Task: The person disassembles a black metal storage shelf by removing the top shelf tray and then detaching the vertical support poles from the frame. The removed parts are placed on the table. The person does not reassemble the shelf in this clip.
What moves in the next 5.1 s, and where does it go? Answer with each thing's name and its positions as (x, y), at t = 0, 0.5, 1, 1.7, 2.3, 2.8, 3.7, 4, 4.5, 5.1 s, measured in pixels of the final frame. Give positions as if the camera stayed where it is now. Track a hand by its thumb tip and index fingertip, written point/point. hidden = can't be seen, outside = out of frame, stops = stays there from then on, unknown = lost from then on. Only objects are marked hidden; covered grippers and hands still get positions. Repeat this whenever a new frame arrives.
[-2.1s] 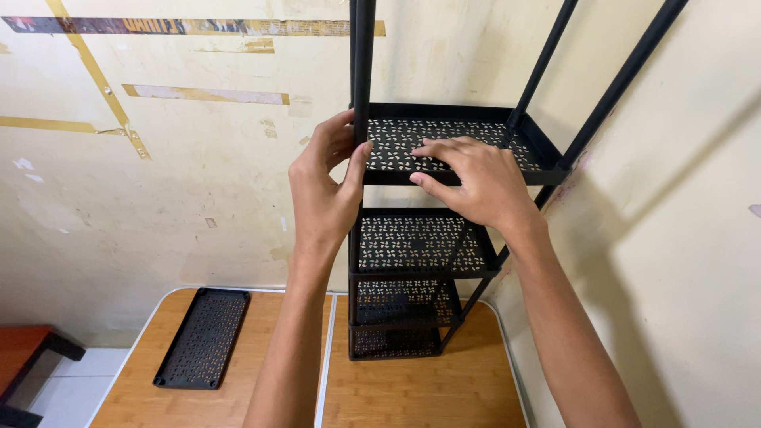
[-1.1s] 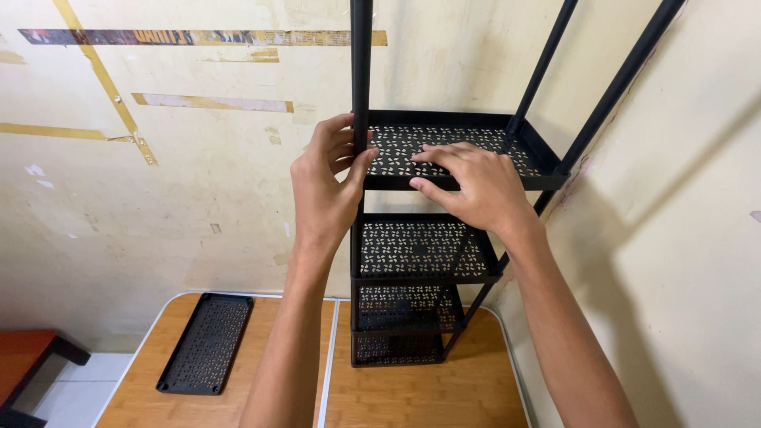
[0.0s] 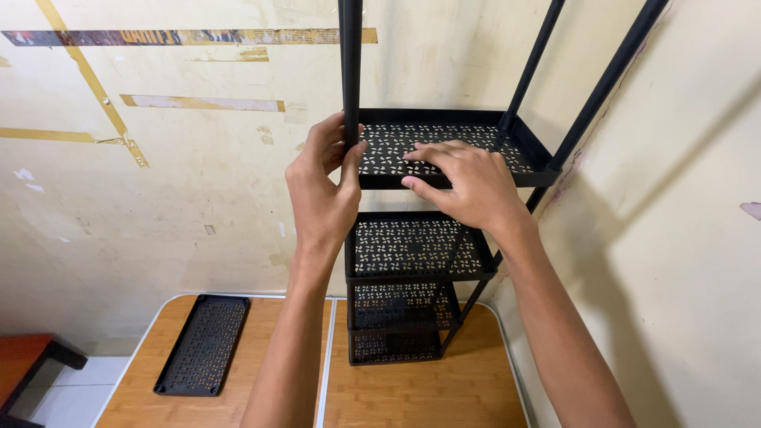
black support pole: (351, 76) (348, 76) (349, 76) (349, 83) (350, 95) (351, 96) (352, 99) (352, 102) (354, 92) (353, 80)

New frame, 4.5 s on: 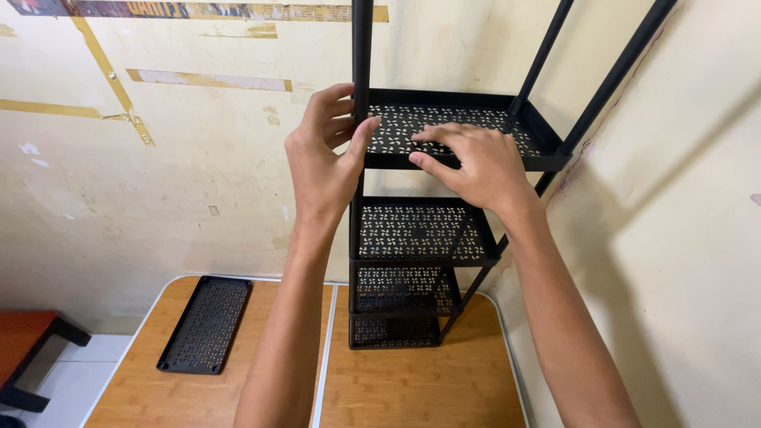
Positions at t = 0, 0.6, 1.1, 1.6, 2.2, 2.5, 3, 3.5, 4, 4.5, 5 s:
black support pole: (361, 67) (361, 54) (361, 50) (364, 45) (362, 43) (360, 48) (356, 52) (356, 42) (353, 50) stops
right hand: (411, 162)/(419, 142) (411, 162)/(419, 143) (411, 161)/(420, 142) (419, 163)/(427, 147) (459, 166)/(473, 139) (456, 162)/(468, 141) (452, 159)/(466, 140) (455, 152)/(463, 139) (452, 136)/(454, 125) (441, 158)/(451, 141) (443, 159)/(451, 142)

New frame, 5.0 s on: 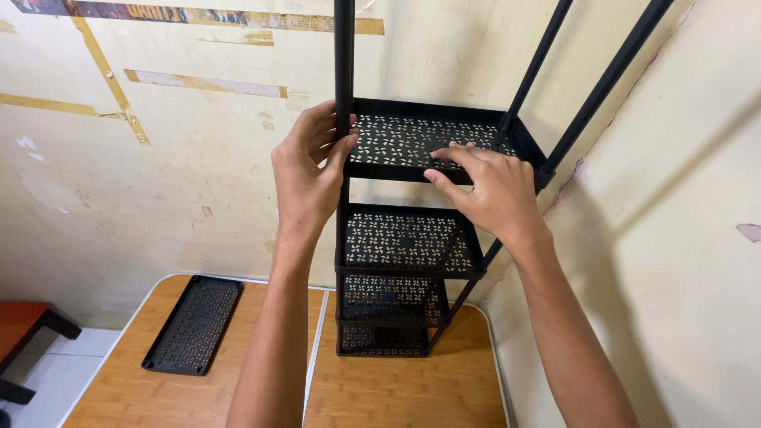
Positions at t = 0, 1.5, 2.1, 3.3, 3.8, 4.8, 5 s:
right hand: (428, 176)/(438, 159) (427, 173)/(435, 158) (428, 174)/(435, 159) (427, 174)/(433, 158) (410, 171)/(422, 152) (412, 177)/(419, 158) (412, 178)/(419, 157)

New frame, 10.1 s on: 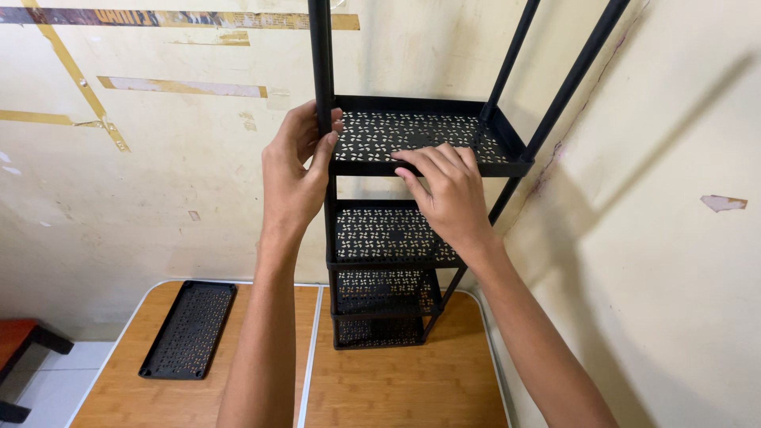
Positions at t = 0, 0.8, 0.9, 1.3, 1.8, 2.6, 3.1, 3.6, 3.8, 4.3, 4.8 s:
black support pole: (322, 70) (318, 59) (316, 58) (315, 62) (320, 66) (321, 71) (321, 85) (325, 87) (323, 85) stops
right hand: (397, 173)/(398, 157) (544, 115)/(552, 94) (548, 116)/(550, 95) (547, 111)/(549, 90) (533, 119)/(549, 94) (530, 127)/(544, 103) (528, 129)/(544, 104) (522, 133)/(547, 101) (516, 140)/(575, 96) (440, 140)/(443, 138) (442, 142)/(438, 145)

